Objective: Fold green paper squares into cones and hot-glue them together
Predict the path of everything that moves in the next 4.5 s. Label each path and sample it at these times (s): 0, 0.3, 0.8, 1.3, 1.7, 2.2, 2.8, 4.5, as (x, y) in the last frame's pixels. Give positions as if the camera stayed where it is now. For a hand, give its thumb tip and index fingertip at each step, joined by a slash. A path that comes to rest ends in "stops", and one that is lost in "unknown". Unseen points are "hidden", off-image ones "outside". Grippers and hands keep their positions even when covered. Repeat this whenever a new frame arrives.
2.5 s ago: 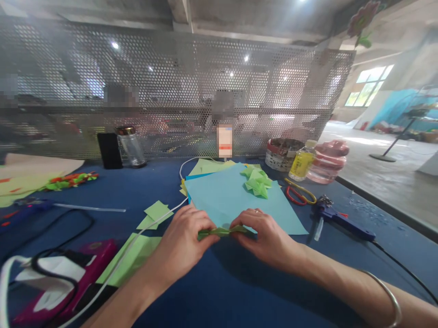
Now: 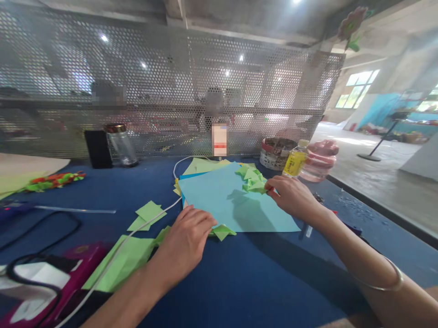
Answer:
folded green paper strip: (221, 231) (222, 231) (223, 231) (226, 231) (225, 229) (223, 229) (216, 218) (217, 216)
folded green paper cone: (256, 185) (254, 191) (249, 213) (250, 217) stops
dark blue hot glue gun: (335, 219) (335, 219) (335, 219) (330, 216) (327, 215) (335, 205) (257, 203) (256, 219)
left hand: (208, 224)/(219, 226) (208, 223)/(220, 222) (222, 233)/(222, 234) (218, 234)/(222, 241) (216, 232)/(221, 234) (218, 231)/(222, 232) (208, 220)/(210, 228) (208, 217)/(212, 225)
right hand: (271, 190)/(266, 193) (263, 196)/(260, 198) (262, 217)/(258, 218) (289, 195)/(284, 198) (336, 224)/(329, 209) (333, 211)/(330, 205) (257, 218)/(256, 221) (254, 233)/(248, 219)

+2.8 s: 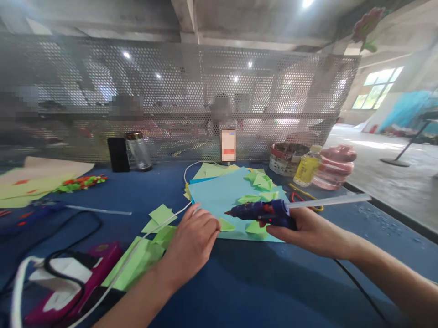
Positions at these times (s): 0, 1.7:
dark blue hot glue gun: (267, 212) (265, 229)
right hand: (266, 228)/(265, 231) (263, 243)/(257, 227)

